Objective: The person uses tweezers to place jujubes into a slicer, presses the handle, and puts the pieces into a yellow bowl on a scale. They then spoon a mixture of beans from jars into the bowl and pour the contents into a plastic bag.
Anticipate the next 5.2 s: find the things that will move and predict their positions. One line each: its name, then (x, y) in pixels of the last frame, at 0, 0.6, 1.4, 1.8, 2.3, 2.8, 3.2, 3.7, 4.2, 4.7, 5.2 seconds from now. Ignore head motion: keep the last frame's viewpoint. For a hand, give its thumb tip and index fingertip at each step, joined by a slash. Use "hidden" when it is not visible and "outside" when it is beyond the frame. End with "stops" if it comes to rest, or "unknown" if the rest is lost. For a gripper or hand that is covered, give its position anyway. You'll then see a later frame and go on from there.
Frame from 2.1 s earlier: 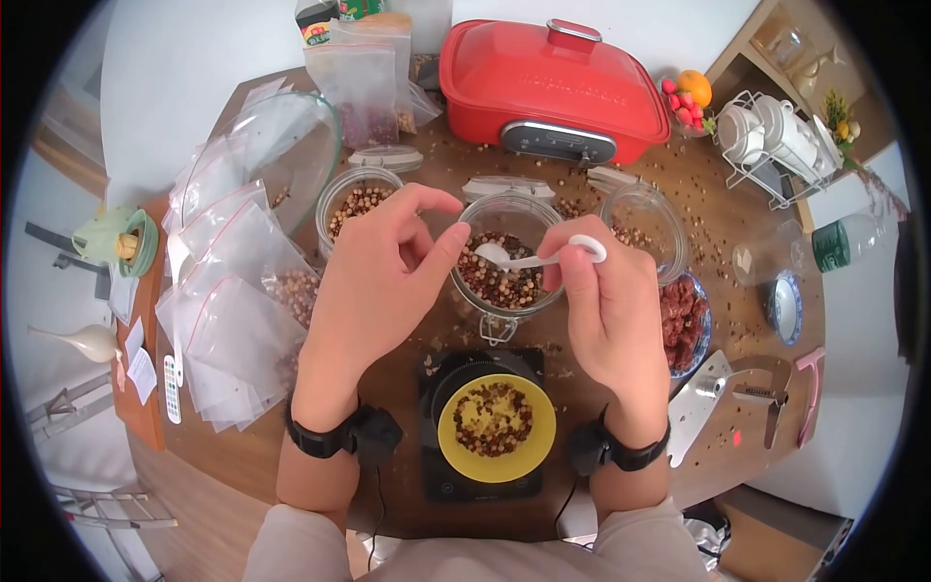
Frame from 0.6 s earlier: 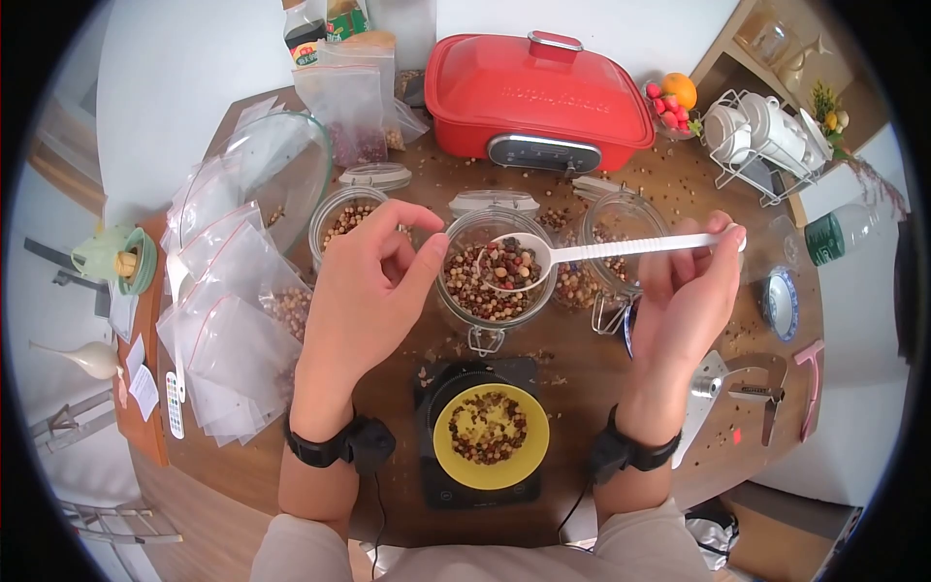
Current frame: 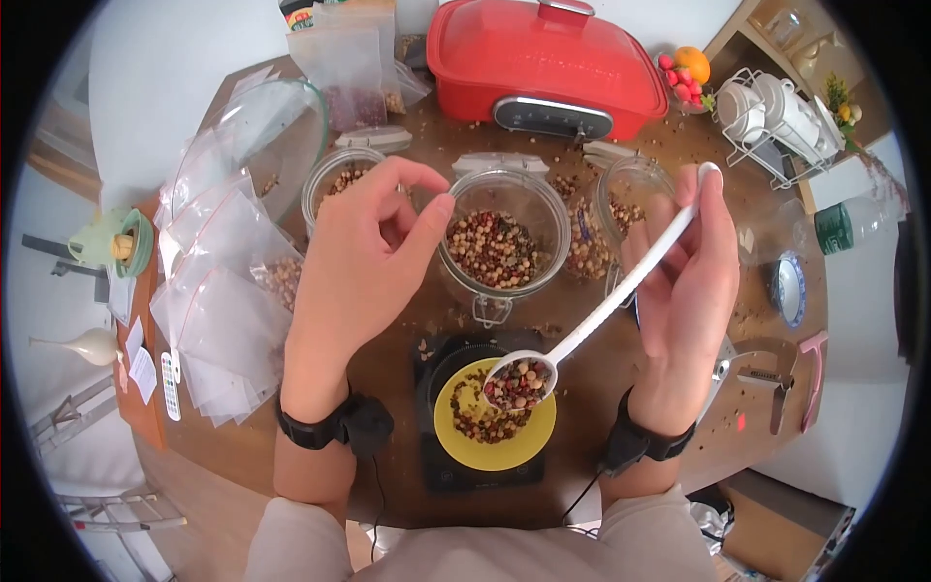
white long-handled plastic spoon: (611, 303) (577, 367) (639, 322) (624, 372) (641, 250) (508, 251) (546, 247) (578, 237) (563, 239) (621, 212) (631, 226)
right hand: (715, 174)/(681, 204) (695, 342)/(583, 358) (765, 199)/(710, 248) (794, 326)/(658, 354) (750, 285)/(682, 245) (510, 291)/(507, 267) (555, 220)/(550, 235) (628, 205)/(591, 221) (625, 184)/(588, 216) (750, 184)/(701, 188) (763, 189)/(727, 195)

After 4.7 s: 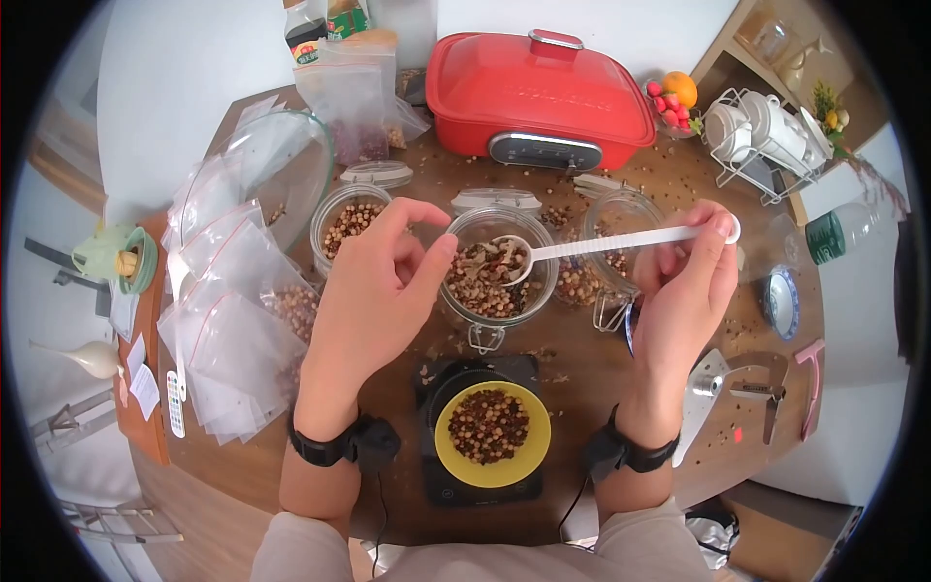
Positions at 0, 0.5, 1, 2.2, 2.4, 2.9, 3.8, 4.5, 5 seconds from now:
white long-handled plastic spoon: (604, 244) (615, 257) (535, 376) (638, 322) (647, 325) (652, 283) (635, 264) (642, 275) (611, 277)
large clip-top glass jar of beans: (495, 271) (495, 271) (495, 274) (487, 234) (482, 223) (473, 213) stops
clip-top glass jar of beans: (608, 250) (608, 250) (608, 250) (608, 250) (608, 250) (608, 250) (598, 262) (570, 293) (570, 293)
left hand: (444, 243)/(437, 233) (451, 248)/(442, 233) (455, 264)/(453, 224) (492, 280)/(468, 269) (482, 259)/(455, 246) (474, 245)/(449, 232) (489, 282)/(484, 267) (475, 336)/(440, 347) (453, 337)/(416, 356)
right hand: (724, 211)/(678, 218) (739, 213)/(704, 222) (547, 328)/(534, 343) (791, 256)/(735, 296) (801, 268)/(747, 304) (810, 297)/(761, 304) (676, 205)/(645, 250) (651, 230)/(640, 255) (646, 211)/(619, 248)

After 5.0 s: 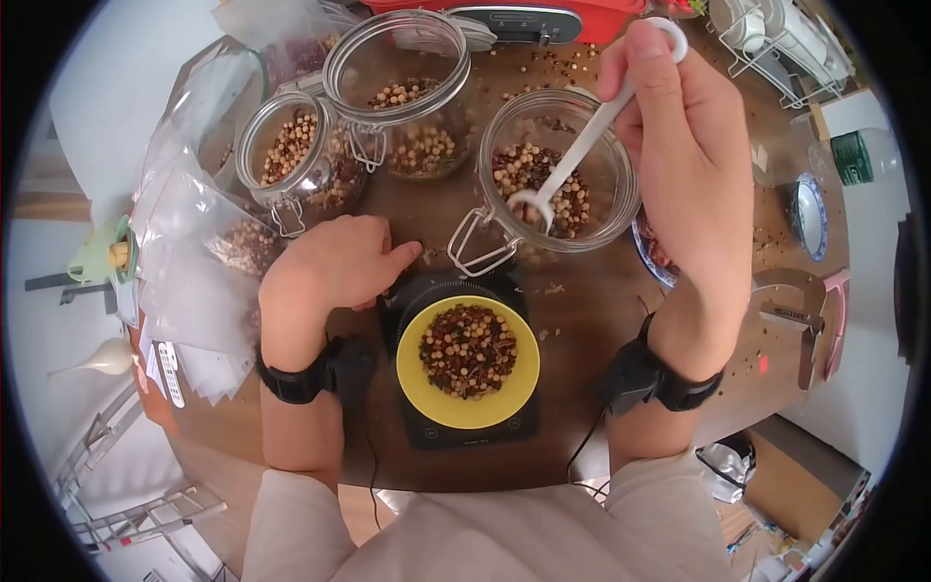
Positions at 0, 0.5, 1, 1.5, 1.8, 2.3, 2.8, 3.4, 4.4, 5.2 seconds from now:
white long-handled plastic spoon: (589, 135) (597, 129) (633, 123) (635, 160) (607, 199) (562, 253) (484, 269) (514, 320) (733, 160) (577, 127)
left hand: (411, 247)/(372, 274) (417, 251)/(381, 266) (448, 247)/(412, 246) (431, 242)/(412, 233) (420, 211)/(397, 210) (412, 207)/(389, 207) (413, 210)/(395, 204) (410, 212)/(389, 208) (432, 213)/(410, 208) (467, 257)/(492, 158)
right hand: (625, 33)/(597, 95) (699, 31)/(654, 54) (752, 64)/(719, 66) (753, 55)/(728, 59) (707, 32)/(688, 46) (649, 19)/(621, 86) (559, 53)/(520, 197) (734, 153)/(562, 242) unknown

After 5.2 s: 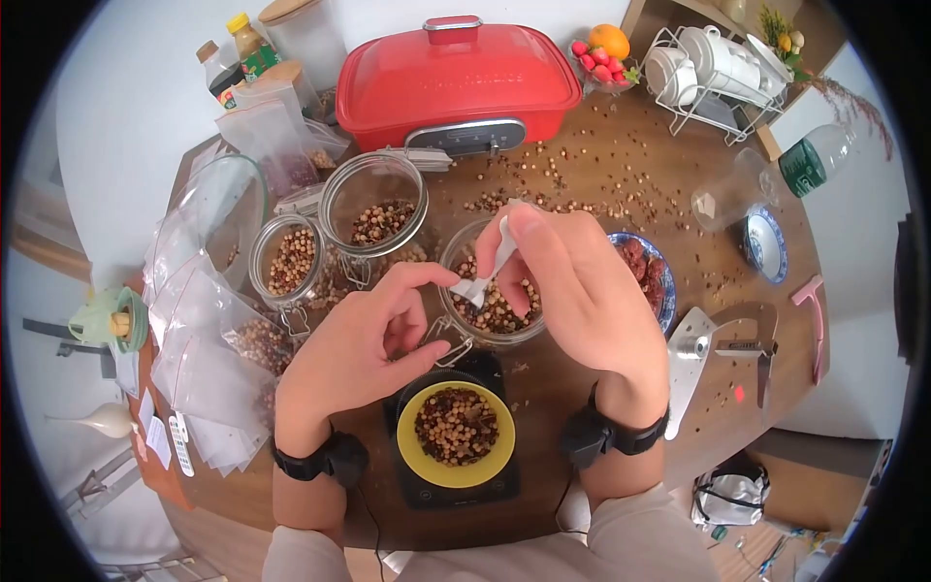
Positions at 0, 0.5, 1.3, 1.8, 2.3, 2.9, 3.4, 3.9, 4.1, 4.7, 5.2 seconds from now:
white long-handled plastic spoon: (492, 265) (550, 241) (582, 225) (540, 311) (459, 388) (501, 396) (618, 263) (565, 252) (545, 256) (485, 267) (541, 247)
left hand: (437, 352)/(448, 279) (438, 345)/(447, 275) (427, 337)/(424, 280) (385, 319)/(377, 290) (384, 321)/(376, 296) unknown
right hand: (514, 210)/(500, 275) (641, 136)/(589, 185) (692, 155)/(656, 164) (622, 139)/(599, 198) (547, 213)/(497, 373) (645, 218)/(579, 397) (801, 216)/(730, 247) (694, 154)/(616, 206) (645, 146)/(576, 219) (530, 184)/(496, 256) (616, 138)/(569, 190)

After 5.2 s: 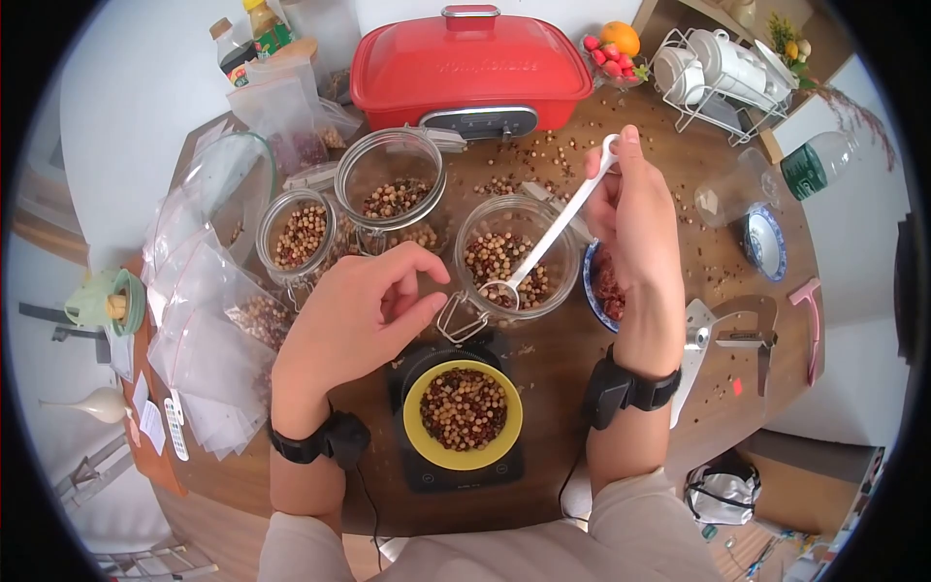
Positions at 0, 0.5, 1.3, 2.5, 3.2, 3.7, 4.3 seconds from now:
white long-handled plastic spoon: (557, 227) (581, 207) (526, 276) (648, 231) (551, 235) (555, 221) (592, 201)
left hand: (435, 303)/(437, 282) (428, 297)/(430, 280) (404, 279)/(400, 268) (415, 283)/(409, 279) (443, 322)/(414, 322) (444, 320)/(415, 325) (442, 313)/(418, 317)
right hand: (631, 126)/(586, 173) (684, 140)/(640, 152) (624, 125)/(564, 198) (813, 205)/(758, 245) (568, 154)/(558, 207) (629, 123)/(594, 164) (705, 144)/(676, 152)

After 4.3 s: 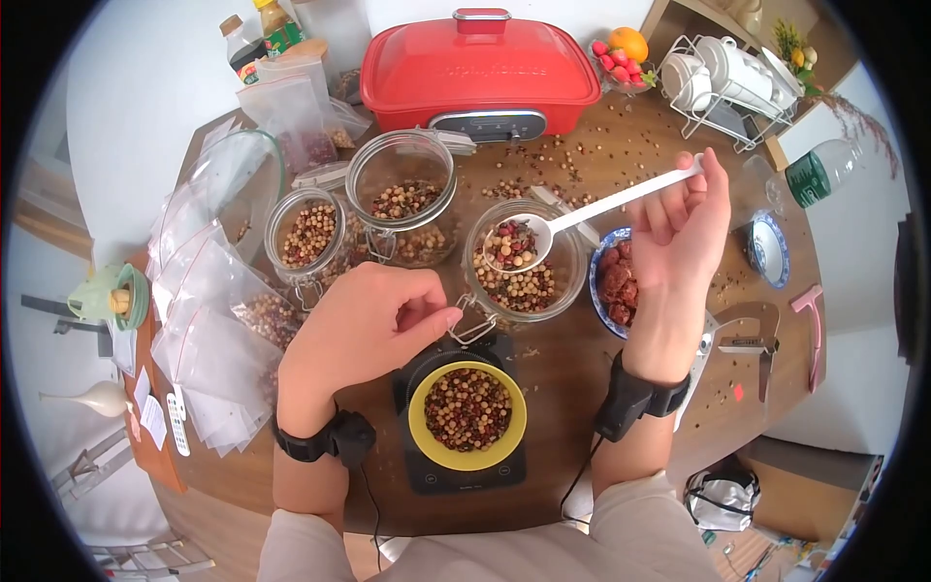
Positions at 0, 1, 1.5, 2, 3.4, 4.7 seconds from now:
white long-handled plastic spoon: (599, 207) (511, 333) (510, 389) (595, 323) (715, 297) (363, 191)
small clip-top glass jar of beans: (313, 240) (313, 240) (313, 240) (313, 240) (302, 229) (346, 246)
left hand: (450, 314)/(426, 318) (414, 258)/(403, 260) (434, 277)/(418, 277) (455, 339)/(427, 337) (410, 244)/(349, 170) (361, 274)/(343, 271)
right hand: (711, 152)/(683, 160) (626, 222)/(538, 321) (649, 315)/(549, 381) (768, 184)/(701, 277) (857, 257)/(826, 291) (529, 166)/(476, 184)

